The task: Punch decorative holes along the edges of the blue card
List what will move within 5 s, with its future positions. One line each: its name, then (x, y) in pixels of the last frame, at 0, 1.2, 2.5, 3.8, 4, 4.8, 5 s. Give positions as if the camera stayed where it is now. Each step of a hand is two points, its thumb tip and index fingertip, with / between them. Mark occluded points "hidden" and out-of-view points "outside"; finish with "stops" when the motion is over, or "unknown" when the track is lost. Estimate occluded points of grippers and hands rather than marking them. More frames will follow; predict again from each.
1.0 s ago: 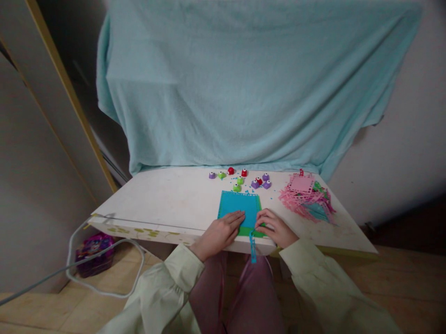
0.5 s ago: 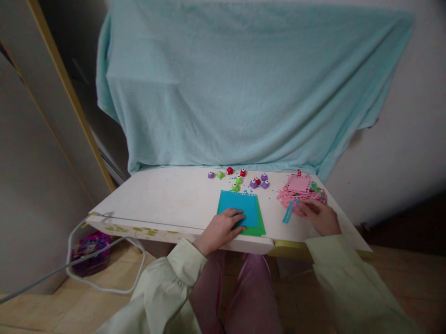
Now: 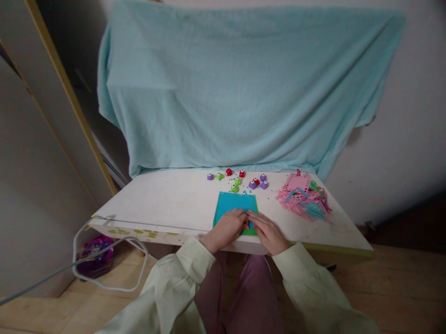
left hand: (246, 225)/(246, 224) (227, 223)/(228, 224) (281, 208)/(291, 185) (223, 222)/(226, 220) (233, 231)/(233, 229) (231, 233)/(235, 227) (235, 233)/(235, 230)
right hand: (256, 226)/(244, 218) (257, 227)/(243, 217) (256, 228)/(246, 217) (243, 223)/(237, 219) (245, 230)/(238, 224) (254, 228)/(245, 220) (249, 229)/(245, 227)

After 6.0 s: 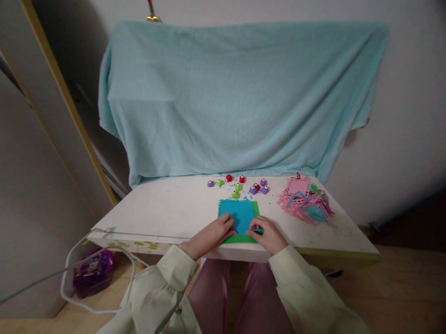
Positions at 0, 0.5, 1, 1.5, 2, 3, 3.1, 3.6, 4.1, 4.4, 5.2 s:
left hand: (238, 233)/(234, 232) (236, 233)/(235, 232) (231, 233)/(230, 234) (232, 235)/(231, 233) (226, 232)/(233, 223) (229, 232)/(226, 233) (230, 233)/(227, 233) (224, 231)/(225, 229) (231, 233)/(227, 234) (231, 235)/(229, 234) (226, 235)/(226, 228)
right hand: (247, 231)/(251, 232) (247, 231)/(251, 231) (247, 231)/(251, 231) (247, 231)/(251, 231) (247, 231)/(251, 231) (248, 231)/(252, 232) (248, 231)/(252, 232) (247, 231)/(251, 231) (247, 231)/(251, 231) (247, 231)/(252, 232) (236, 246)/(230, 232)

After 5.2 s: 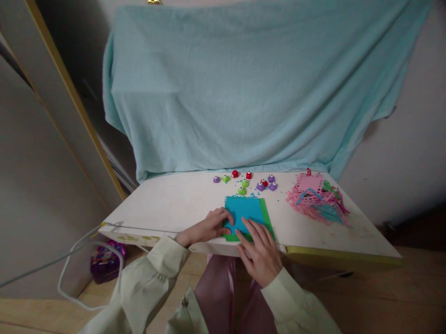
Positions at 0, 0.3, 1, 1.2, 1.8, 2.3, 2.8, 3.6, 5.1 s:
left hand: (233, 233)/(233, 226) (233, 232)/(233, 225) (232, 232)/(236, 225) (241, 234)/(241, 227) (251, 232)/(249, 232) (252, 234)/(248, 230) (252, 233)/(249, 229) (230, 237)/(236, 231) (236, 233)/(234, 231)
right hand: (244, 245)/(237, 230) (245, 247)/(239, 230) (268, 244)/(264, 230) (267, 231)/(267, 214) (260, 232)/(263, 233) (261, 230)/(264, 228) (262, 244)/(252, 234) (275, 245)/(264, 236) (258, 252)/(249, 235)

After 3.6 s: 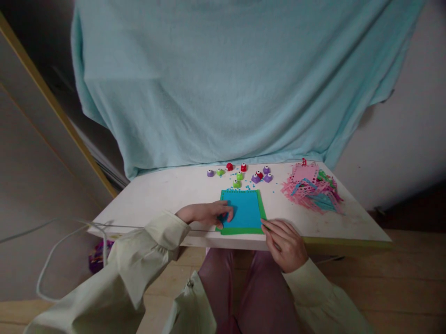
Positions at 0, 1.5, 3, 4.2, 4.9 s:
left hand: (224, 230)/(230, 223) (230, 226)/(229, 224) (231, 227)/(239, 227) (229, 227)/(230, 219) (230, 228)/(230, 219)
right hand: (269, 235)/(258, 228) (253, 243)/(243, 227) (253, 242)/(243, 227) (250, 240)/(241, 228) (270, 239)/(263, 224)

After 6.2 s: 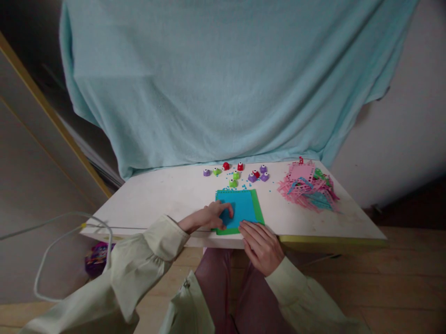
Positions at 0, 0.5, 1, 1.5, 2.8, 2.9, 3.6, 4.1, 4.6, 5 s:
blue card: (236, 210) (236, 210) (234, 210) (235, 210) (248, 221) (253, 224) (245, 208) (241, 208) stops
right hand: (249, 242)/(237, 229) (250, 242)/(238, 229) (244, 241)/(235, 230) (266, 241)/(257, 230) (250, 244)/(239, 233) (255, 245)/(242, 233) (268, 222)/(257, 208) (244, 228)/(233, 218) (227, 227)/(225, 220) (222, 226)/(222, 223)

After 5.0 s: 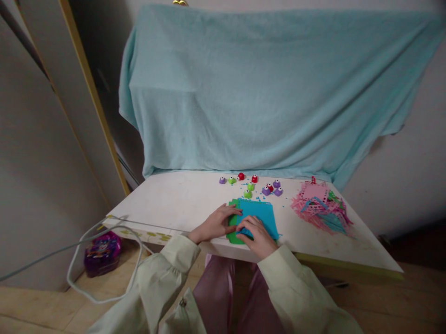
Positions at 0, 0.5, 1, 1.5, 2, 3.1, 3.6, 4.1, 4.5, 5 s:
blue punched paper strip: hidden hidden hidden hidden (250, 241) (265, 238) (268, 241) (268, 237) (265, 247) (269, 248)
right hand: (238, 235)/(239, 232) (238, 234)/(238, 235) (242, 237)/(241, 231) (240, 234)/(240, 233) (251, 244)/(249, 240) (260, 242)/(253, 233) (263, 243)/(261, 244) (263, 237)/(259, 236) (274, 247)/(271, 244) (270, 240)/(266, 241)

